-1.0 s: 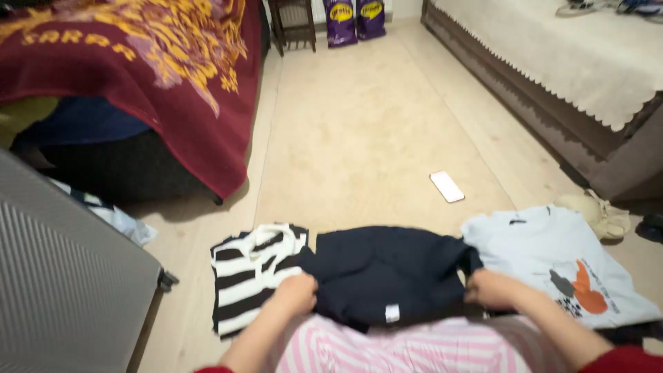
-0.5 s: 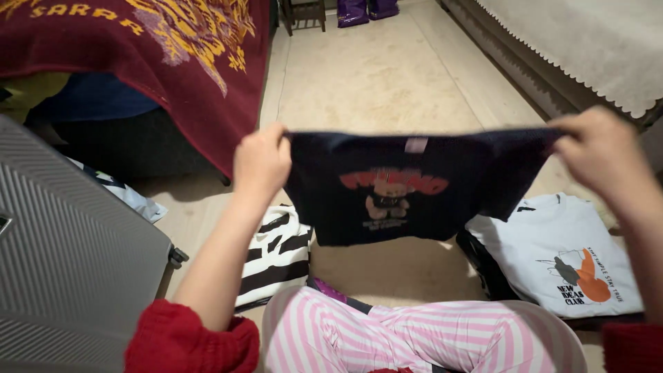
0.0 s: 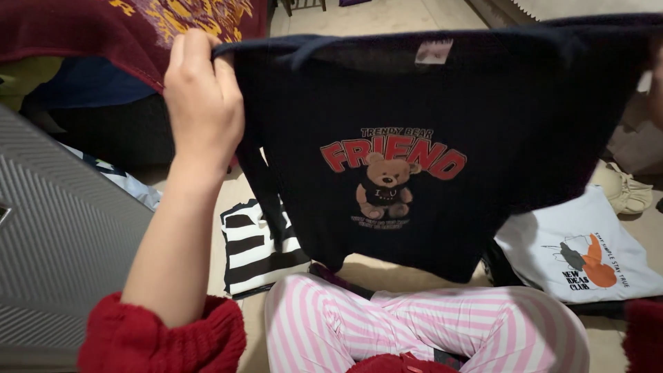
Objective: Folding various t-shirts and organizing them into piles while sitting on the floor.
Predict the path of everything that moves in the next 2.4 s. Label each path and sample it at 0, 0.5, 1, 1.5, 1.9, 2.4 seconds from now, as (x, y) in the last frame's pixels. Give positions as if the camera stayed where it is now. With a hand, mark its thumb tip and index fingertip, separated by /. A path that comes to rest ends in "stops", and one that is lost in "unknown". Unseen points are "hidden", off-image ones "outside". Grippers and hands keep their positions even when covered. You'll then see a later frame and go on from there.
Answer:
navy t-shirt with teddy bear print: (399, 155) (392, 149) (389, 248) (389, 237) (381, 247) (384, 235)
left hand: (224, 60)/(224, 59) (270, 11)/(282, 1) (374, 281)/(382, 279) (326, 204)/(330, 204) (347, 254)/(322, 251) (363, 258)/(366, 255)
right hand: (612, 67)/(607, 64) (556, 1)/(538, 2) (436, 293)/(431, 300) (468, 202)/(463, 201) (412, 270)/(439, 260) (413, 251)/(412, 244)

